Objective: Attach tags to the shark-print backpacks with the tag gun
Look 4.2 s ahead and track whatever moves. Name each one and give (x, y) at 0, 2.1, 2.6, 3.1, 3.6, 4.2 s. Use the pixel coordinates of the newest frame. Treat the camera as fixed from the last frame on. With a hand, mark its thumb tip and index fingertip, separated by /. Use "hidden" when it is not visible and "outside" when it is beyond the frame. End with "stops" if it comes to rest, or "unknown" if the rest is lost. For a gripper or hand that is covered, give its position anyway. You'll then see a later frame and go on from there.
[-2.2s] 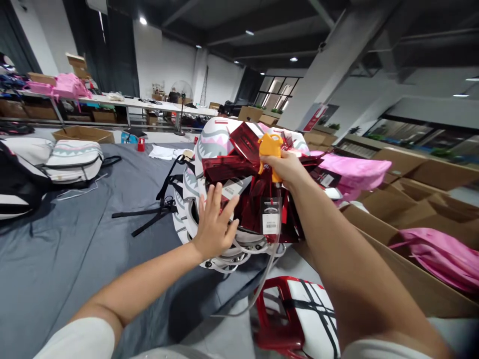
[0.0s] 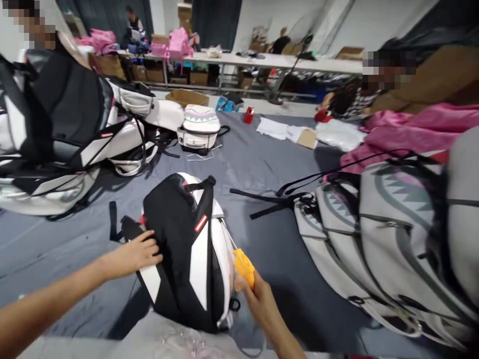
orange tag gun: (244, 268) hidden hidden (263, 332) (270, 306) (236, 323)
white shark-print backpack with black back: (187, 251) (176, 248) (174, 255) (181, 255) (183, 250) (184, 248)
left hand: (151, 257)/(166, 261) (151, 252)/(168, 256) (169, 260)/(164, 243) (185, 269)/(192, 264) (203, 273)/(205, 262) (150, 270)/(150, 270)

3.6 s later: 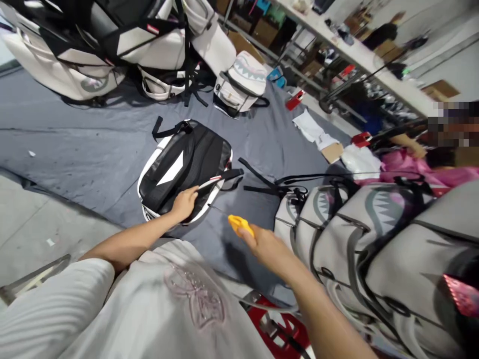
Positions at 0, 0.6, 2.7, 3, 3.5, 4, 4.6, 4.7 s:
orange tag gun: (240, 225) (204, 234) (206, 231) (209, 229) (208, 221) (207, 214) (209, 225) (211, 226)
white shark-print backpack with black back: (186, 173) (188, 171) (198, 168) (198, 166) (200, 166) (203, 163) (205, 168) (205, 166)
left hand: (195, 194)/(200, 189) (153, 173)/(154, 174) (156, 163)/(177, 172) (156, 163)/(177, 174) (168, 165)/(181, 175) (166, 161)/(180, 171) (171, 163)/(183, 178) (170, 163)/(182, 177)
right hand: (243, 223)/(245, 231) (202, 240)/(207, 245) (204, 233)/(206, 236) (205, 232)/(206, 236) unknown

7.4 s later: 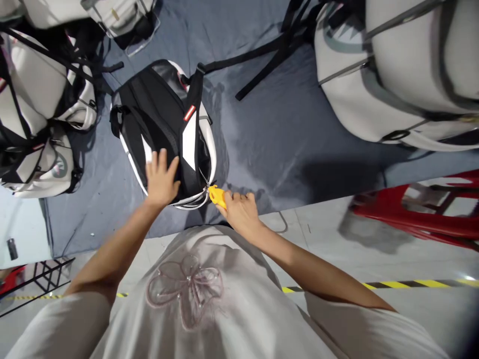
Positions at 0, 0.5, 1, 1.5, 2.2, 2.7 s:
orange tag gun: (217, 196) (216, 196) (213, 179) (218, 180) (240, 211) (212, 226)
white shark-print backpack with black back: (165, 135) (164, 133) (168, 140) (165, 144) (157, 148) (156, 151)
left hand: (174, 180)/(168, 161) (185, 164)/(187, 142) (158, 173)/(151, 161) (134, 195)/(148, 190) (138, 180)/(159, 178) (184, 205)/(182, 184)
right hand: (217, 206)/(227, 195) (218, 206)/(227, 195) (211, 184)/(219, 181) (216, 186)/(221, 182) (238, 220)/(244, 234) (210, 231)/(218, 231)

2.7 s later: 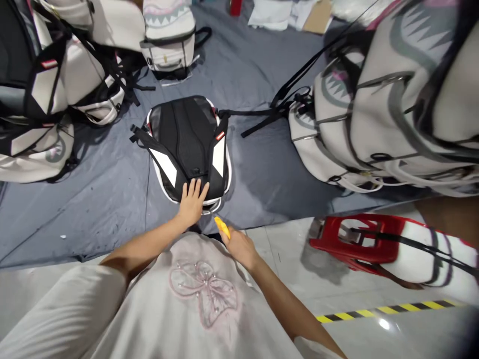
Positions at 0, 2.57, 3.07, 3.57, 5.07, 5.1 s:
orange tag gun: (222, 227) (252, 182) (269, 214) (251, 220) (223, 199) (227, 197)
white shark-print backpack with black back: (189, 152) (220, 175) (218, 177) (221, 177) (211, 160) (211, 161)
left hand: (199, 205)/(204, 184) (205, 142)/(195, 160) (192, 148)/(189, 164) (202, 146)/(195, 162) (226, 137)/(209, 150) (229, 140)/(210, 151)
right hand: (221, 230)/(226, 234) (251, 194)/(254, 192) (266, 218)/(275, 223) (254, 219)/(258, 220) (230, 190)/(228, 199) (229, 190)/(227, 199)

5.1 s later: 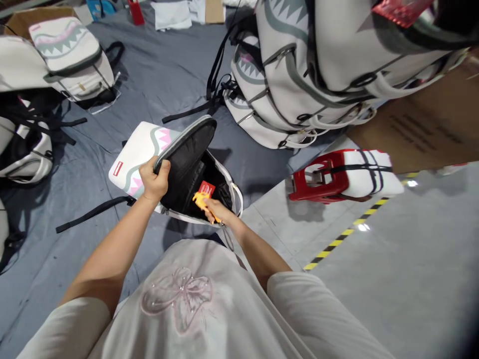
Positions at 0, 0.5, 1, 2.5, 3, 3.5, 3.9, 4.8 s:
orange tag gun: (202, 202) (216, 174) (219, 170) hidden hidden (160, 200) (105, 170) (150, 208)
white shark-print backpack with black back: (176, 172) (180, 168) (187, 171) (212, 123) stops
white shark-print backpack with black back: hidden hidden hidden outside (95, 199) (135, 208) (106, 235) (106, 232)
left hand: (171, 159)/(161, 173) (166, 160)/(156, 156) (209, 220)/(208, 221) (14, 192)/outside (135, 218)/(138, 209) (110, 238)/(88, 234) (68, 288)/(75, 269) (135, 247)/(128, 231)
right hand: (202, 195)/(204, 204) (211, 179)/(222, 181) (201, 157)/(216, 160) unknown

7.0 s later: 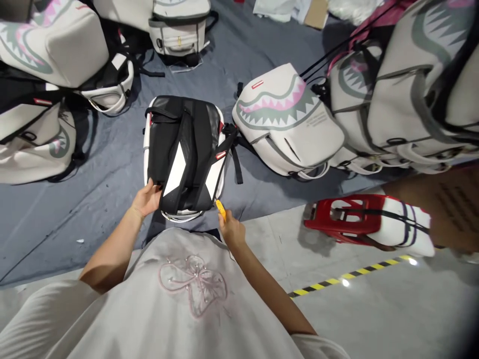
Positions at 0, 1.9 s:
orange tag gun: (221, 209) (229, 223)
left hand: (152, 178)/(170, 181) (204, 202)/(200, 206)
right hand: (218, 216)/(223, 217) (226, 227)/(230, 221)

